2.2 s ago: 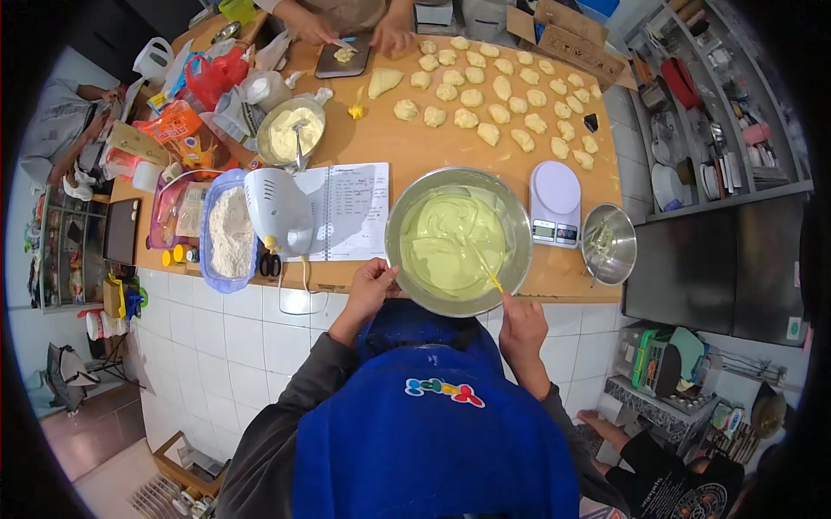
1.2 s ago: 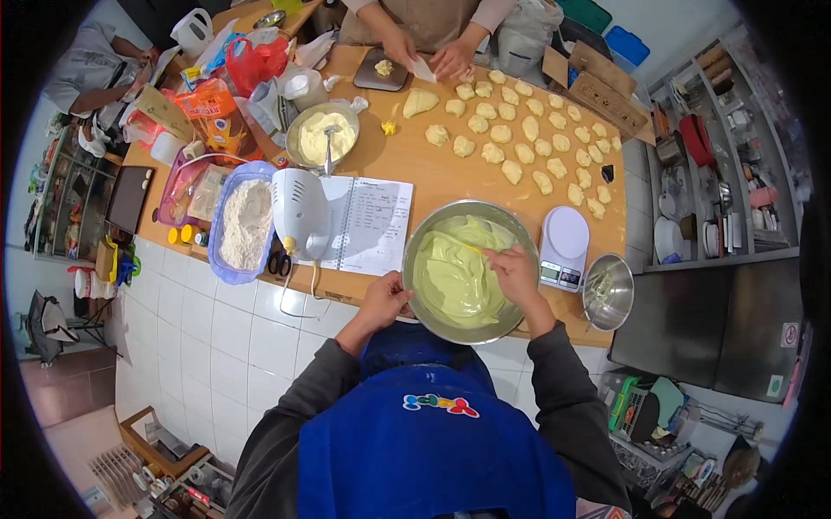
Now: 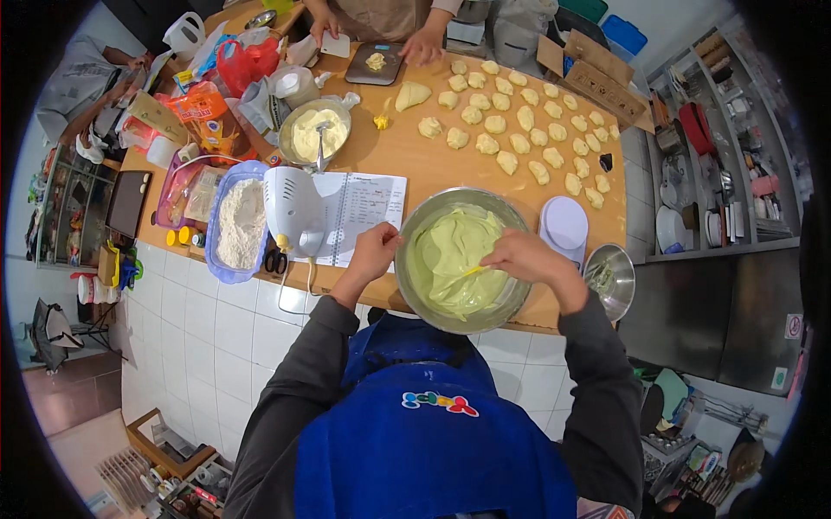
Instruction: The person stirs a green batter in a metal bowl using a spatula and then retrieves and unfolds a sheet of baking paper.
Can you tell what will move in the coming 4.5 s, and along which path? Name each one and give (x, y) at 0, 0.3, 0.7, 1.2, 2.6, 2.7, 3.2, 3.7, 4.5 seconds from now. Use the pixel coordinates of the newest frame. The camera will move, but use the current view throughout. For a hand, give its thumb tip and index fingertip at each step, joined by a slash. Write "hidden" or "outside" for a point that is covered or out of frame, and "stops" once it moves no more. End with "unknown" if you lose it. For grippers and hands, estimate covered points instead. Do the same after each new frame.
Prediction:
yellow spatula: (467, 274) (473, 227) (456, 217) (473, 266) (492, 267) (487, 281) (483, 288) (442, 311) (440, 312)
left hand: (399, 239)/(395, 240) (402, 280)/(395, 267) (405, 279)/(405, 258) (397, 243)/(390, 225) (404, 268)/(403, 255) (403, 268)/(403, 257) (401, 266)/(399, 261) (404, 272)/(399, 269) (405, 273)/(400, 271)
right hand: (495, 268)/(482, 264) (511, 241)/(503, 232) (491, 221)/(483, 213) (505, 258)/(495, 254) (523, 298)/(518, 285) (512, 309)/(508, 294) (505, 316)/(504, 306) (457, 335)/(459, 330) (455, 334)/(455, 328)

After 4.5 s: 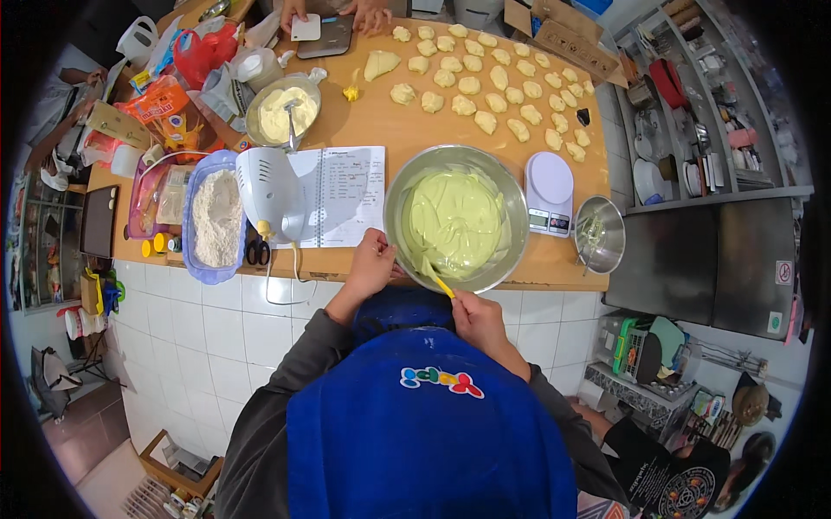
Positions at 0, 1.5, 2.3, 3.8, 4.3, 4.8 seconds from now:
yellow spatula: (438, 280) (501, 247) (457, 280) (480, 259) (475, 273) (508, 235)
right hand: (457, 301)/(455, 294) (527, 275)/(528, 271) (482, 308)/(478, 295) (513, 280)/(505, 266) (515, 297)/(505, 287) (546, 255)/(537, 243)

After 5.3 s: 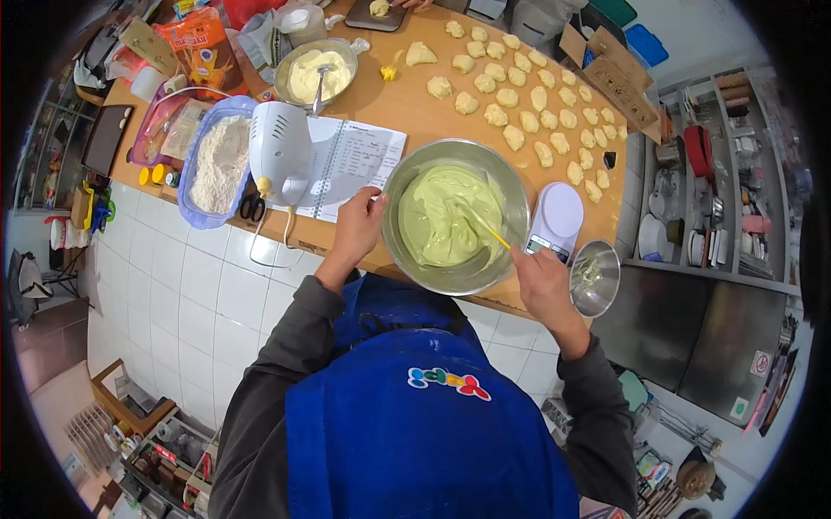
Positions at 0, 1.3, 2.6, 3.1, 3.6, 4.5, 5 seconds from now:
yellow spatula: (488, 228) (467, 264) (489, 221) (449, 265) (425, 271) (492, 234) (417, 251)
left hand: (383, 201)/(379, 197) (397, 255)/(400, 260) (383, 222)/(382, 230) (388, 247)/(390, 253) (396, 251)/(400, 254) (397, 250)/(396, 253) (408, 269)/(411, 274)
right hand: (522, 270)/(514, 255) (497, 298)/(495, 285) (522, 249)/(518, 237) (462, 293)/(462, 278) (436, 306)/(437, 289) (502, 253)/(501, 242) (424, 272)/(425, 257)

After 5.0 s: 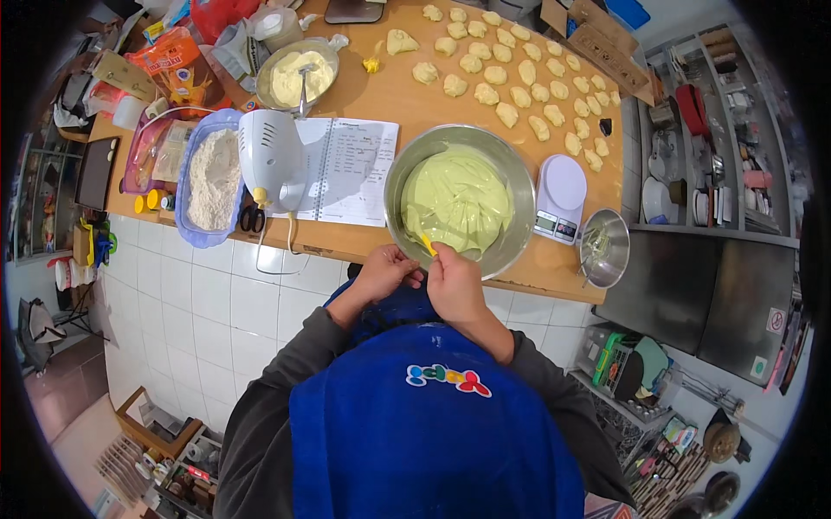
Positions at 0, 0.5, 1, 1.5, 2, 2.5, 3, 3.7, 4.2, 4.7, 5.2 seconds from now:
yellow spatula: (425, 241) (461, 267) (467, 271) (506, 235) (467, 267) (511, 248) (506, 201) (490, 253) (507, 245) (527, 211) (496, 187)
left hand: (418, 260)/(421, 264) (417, 257)/(418, 260) (412, 253)/(412, 255) (408, 250)/(408, 255) (401, 238)/(400, 243) (388, 212)/(387, 217) (391, 200)/(387, 199) (399, 229)/(389, 208) (393, 221)/(385, 198) (392, 211)/(389, 182) (394, 218)/(383, 202)
right hand: (435, 261)/(434, 246) (468, 297)/(469, 290) (484, 302)/(483, 295) (522, 252)/(520, 239) (497, 294)/(498, 291) (549, 266)/(545, 259) (548, 219)/(538, 209) (534, 265)/(528, 257) (549, 258)/(540, 250) (568, 215)/(558, 209) (547, 196)/(536, 188)

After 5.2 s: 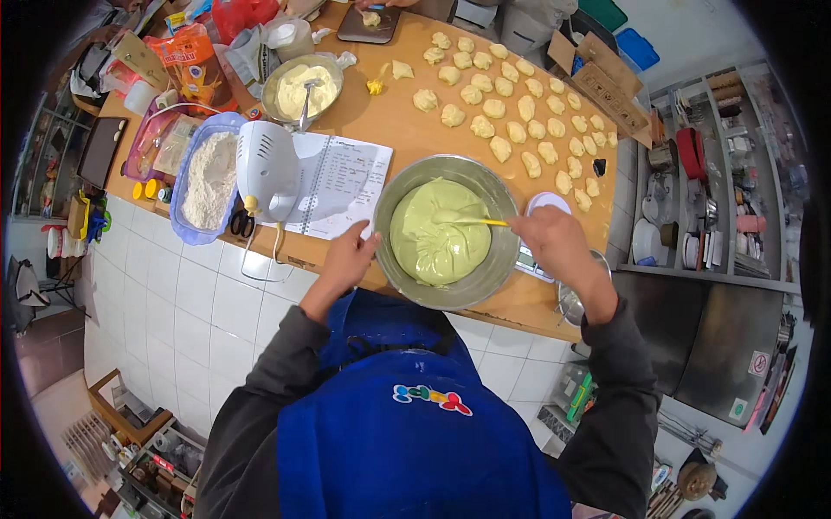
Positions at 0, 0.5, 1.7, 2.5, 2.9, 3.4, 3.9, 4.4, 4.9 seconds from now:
yellow spatula: (478, 221) (468, 254) (460, 291) (468, 274) (457, 295) (504, 257) (481, 208) (481, 249) (469, 277)
left hand: (377, 240)/(369, 223) (387, 265)/(386, 250) (385, 258)/(385, 244) (388, 268)/(378, 241) (382, 261)/(379, 242) (382, 257)/(378, 229) (377, 256)/(372, 224) stops
right hand: (527, 234)/(517, 224) (492, 282)/(491, 273) (486, 328)/(486, 321) (493, 306)/(493, 291) (495, 320)/(485, 309) (539, 270)/(534, 264) (508, 231)/(502, 216) (523, 290)/(518, 271) (483, 317)/(487, 308)

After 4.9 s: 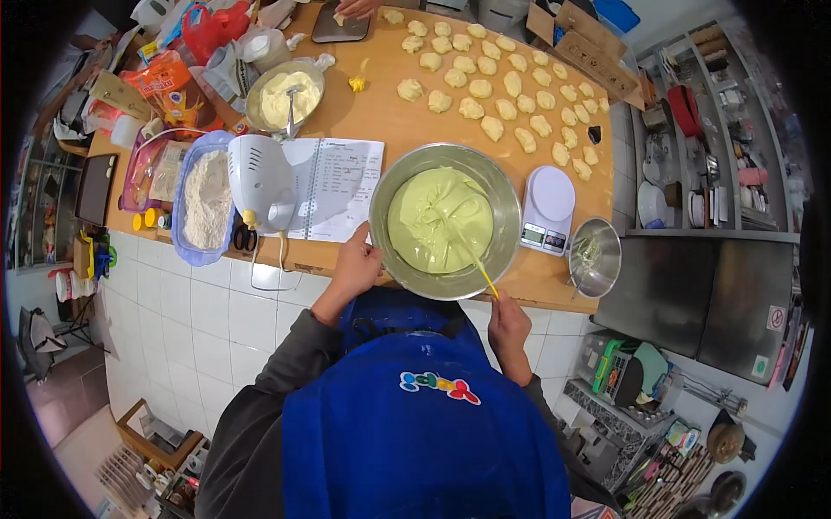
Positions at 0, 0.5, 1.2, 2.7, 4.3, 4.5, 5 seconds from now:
yellow spatula: (476, 261) (484, 259) (501, 220) (499, 245) (491, 241) (478, 249) (488, 199)
left hand: (378, 250)/(375, 222) (382, 249)/(373, 220) (391, 260)/(374, 227) stops
right hand: (496, 299)/(498, 289) (493, 298)/(495, 293) (510, 254)/(513, 256) (513, 265)/(515, 275) (499, 260)/(501, 266) (495, 271)/(498, 276) (531, 214)/(521, 203)

